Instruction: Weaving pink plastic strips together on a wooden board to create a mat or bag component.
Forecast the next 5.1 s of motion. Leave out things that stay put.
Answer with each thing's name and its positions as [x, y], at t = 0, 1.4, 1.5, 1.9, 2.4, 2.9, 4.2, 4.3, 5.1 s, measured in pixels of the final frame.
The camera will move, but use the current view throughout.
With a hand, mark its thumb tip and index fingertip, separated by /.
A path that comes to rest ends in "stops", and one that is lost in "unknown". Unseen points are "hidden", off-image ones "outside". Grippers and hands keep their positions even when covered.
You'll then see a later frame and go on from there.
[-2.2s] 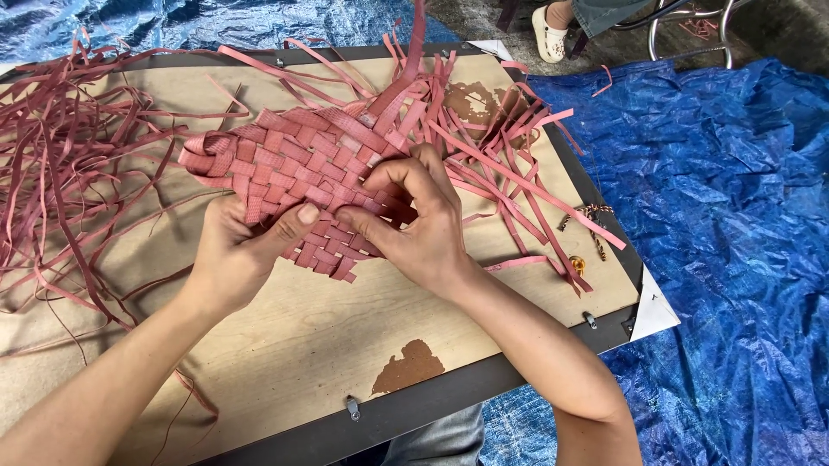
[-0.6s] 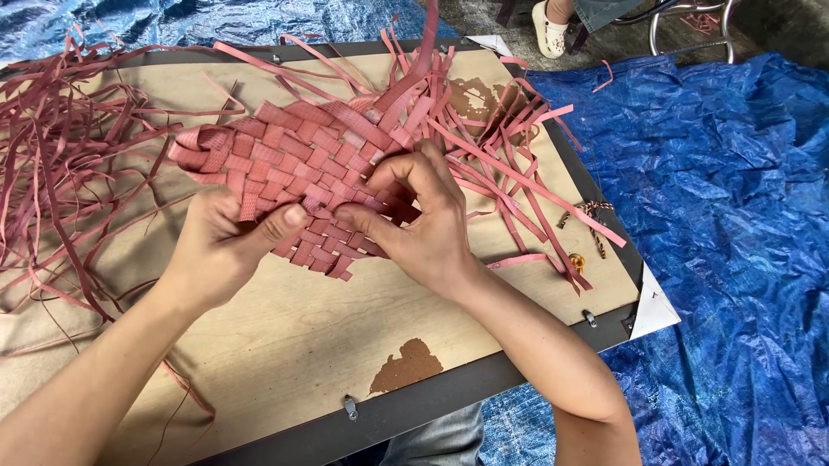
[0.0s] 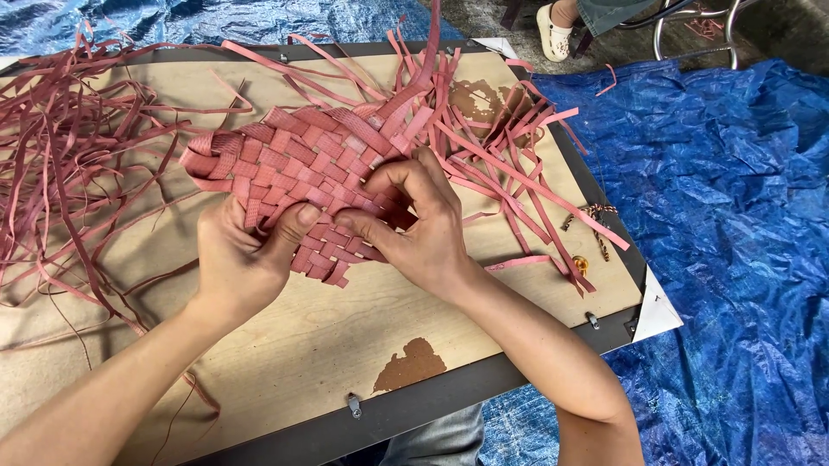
pink woven mat piece: [308, 176] [323, 190] [320, 190] [316, 183] [326, 199] [322, 193] [329, 192] [325, 185] [323, 159]
left hand: [318, 207]/[306, 213] [341, 208]/[334, 211] [341, 208]/[335, 208] [335, 212]/[334, 222] [323, 206]/[312, 222] [324, 199]/[312, 207] [323, 186]/[319, 215] [302, 184]/[299, 208] [312, 202]/[306, 182]
right hand: [339, 212]/[375, 183] [349, 205]/[348, 211] [352, 202]/[351, 209] [343, 195]/[345, 183] [331, 195]/[336, 196] [350, 202]/[341, 203] [346, 181]/[367, 183] [370, 167]/[395, 166] [370, 190]/[386, 196]

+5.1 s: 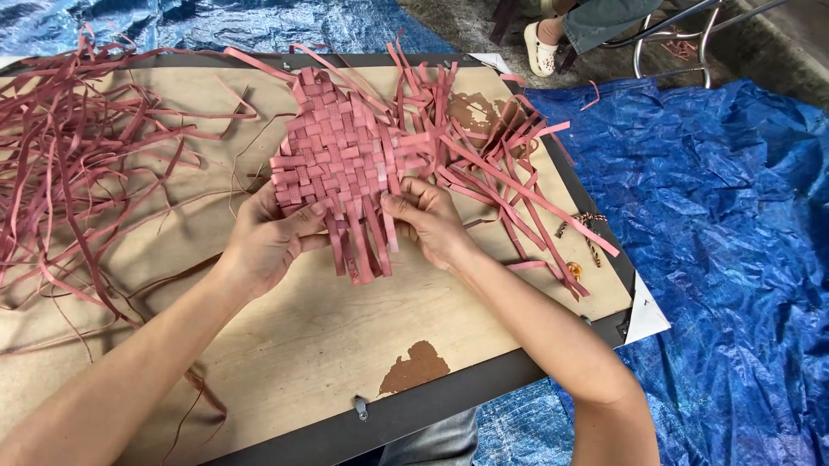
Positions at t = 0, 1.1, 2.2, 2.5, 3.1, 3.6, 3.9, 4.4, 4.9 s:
pink woven mat piece: [337, 162] [326, 156] [372, 191] [366, 272] [350, 279] [352, 273] [350, 270] [352, 269] [348, 262]
left hand: [326, 203]/[319, 184] [327, 208]/[328, 200] [317, 188]/[258, 66] [409, 233]/[409, 156] [385, 233]/[383, 208] [389, 222]/[368, 218] [386, 215]/[362, 217] [379, 229]/[377, 203] [370, 209]/[360, 199]
right hand: [381, 192]/[396, 199] [409, 187]/[402, 194] [464, 160]/[459, 161] [429, 191]/[429, 188] [414, 208]/[408, 208] [421, 216]/[411, 205] [405, 228]/[406, 214] [395, 222]/[406, 221] [403, 233]/[402, 208]

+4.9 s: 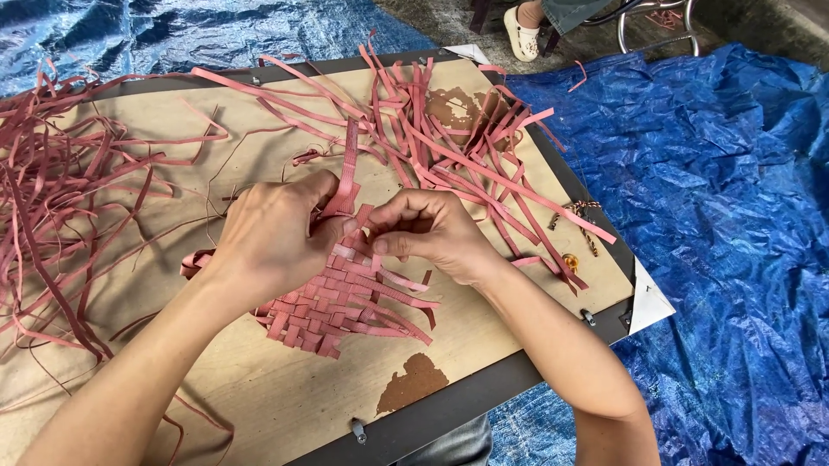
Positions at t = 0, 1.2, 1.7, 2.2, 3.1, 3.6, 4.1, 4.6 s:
pink woven mat piece: [319, 285] [319, 281] [318, 282] [321, 281] [320, 282] [329, 293] [327, 293] [306, 265]
left hand: [338, 226]/[326, 217] [337, 217]/[312, 223] [333, 217]/[311, 226] [337, 210]/[313, 218] [336, 216]/[316, 222] [355, 225]/[332, 232] [360, 233]/[330, 239] [322, 199]/[306, 209]
right hand: [374, 248]/[371, 222] [375, 219]/[386, 207] [377, 219]/[388, 207] [369, 227]/[382, 225] [374, 225]/[375, 221] [376, 247]/[371, 220] [372, 254]/[375, 231] [352, 257]/[347, 202]

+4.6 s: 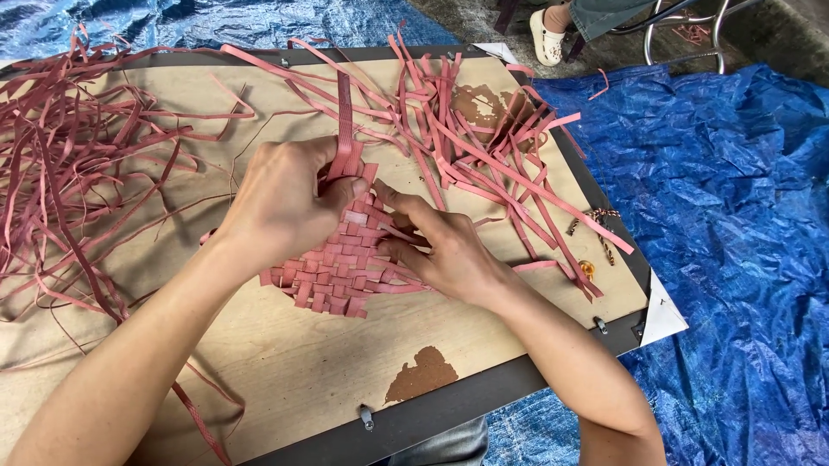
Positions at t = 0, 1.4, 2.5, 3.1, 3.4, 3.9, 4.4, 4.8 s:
pink woven mat piece: [330, 252] [330, 258] [331, 241] [343, 254] [361, 264] [368, 272] [350, 264] [351, 262]
left hand: [351, 187]/[334, 196] [369, 198]/[349, 204] [346, 194]/[349, 177] [347, 212]/[361, 196] [345, 219]/[355, 224] [357, 225]/[349, 226] [344, 207]/[373, 183] [336, 207]/[389, 173]
right hand: [375, 248]/[376, 192] [380, 250]/[382, 200] [393, 226]/[392, 189] [420, 184]/[387, 168] [440, 173]/[394, 162] [429, 189]/[414, 170] [449, 209]/[416, 207] [434, 206]/[414, 202]

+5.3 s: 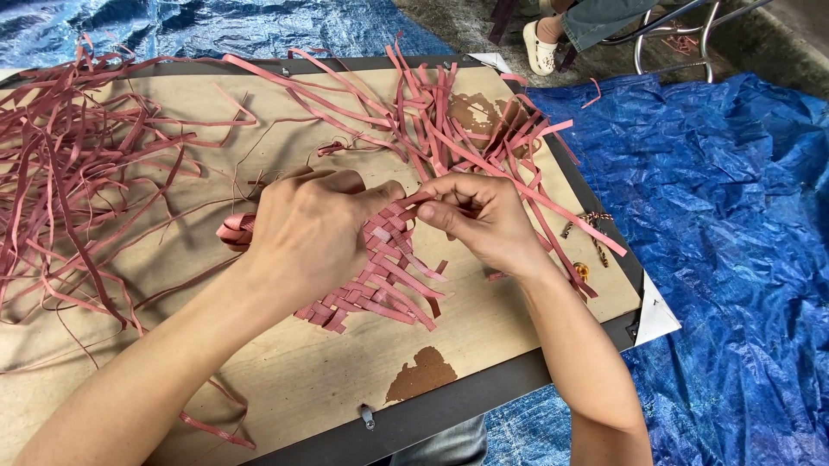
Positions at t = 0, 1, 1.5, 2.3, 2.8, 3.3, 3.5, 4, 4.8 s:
pink woven mat piece: [363, 265] [354, 259] [347, 264] [329, 271] [327, 282] [323, 283] [323, 280] [320, 276] [320, 285]
left hand: [348, 227]/[396, 188] [335, 222]/[381, 176] [355, 199]/[392, 185] [363, 210]/[371, 203] [369, 220]/[374, 213] [368, 218]/[378, 206] [363, 217]/[372, 205] [358, 217]/[367, 204] [370, 217]/[368, 219]
right hand: [421, 211]/[414, 201] [399, 222]/[398, 223] [393, 222]/[407, 232] [397, 219]/[393, 208] [396, 226]/[394, 220] [394, 228]/[392, 216] [393, 224]/[393, 213] [389, 237]/[389, 220] [389, 247]/[395, 231]

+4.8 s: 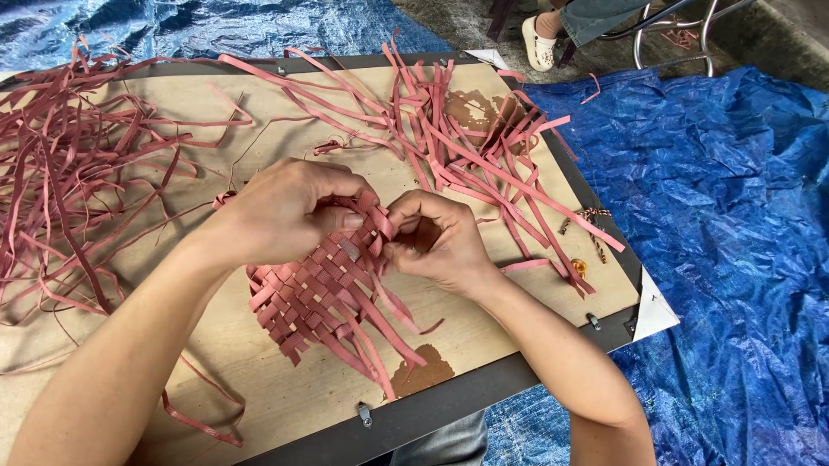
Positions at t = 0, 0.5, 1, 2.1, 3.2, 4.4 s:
pink woven mat piece: [315, 285] [322, 294] [315, 301] [330, 177] [326, 226] [325, 238]
left hand: [364, 216]/[363, 218] [372, 237]/[378, 245] [365, 242]/[373, 244] [328, 155]/[336, 133] [342, 194]/[288, 181] [353, 216]/[287, 180]
right hand: [385, 245]/[389, 230] [382, 256]/[399, 216] [381, 251]/[377, 226] [419, 185]/[420, 175] [391, 211]/[394, 209] [394, 230]/[410, 220]

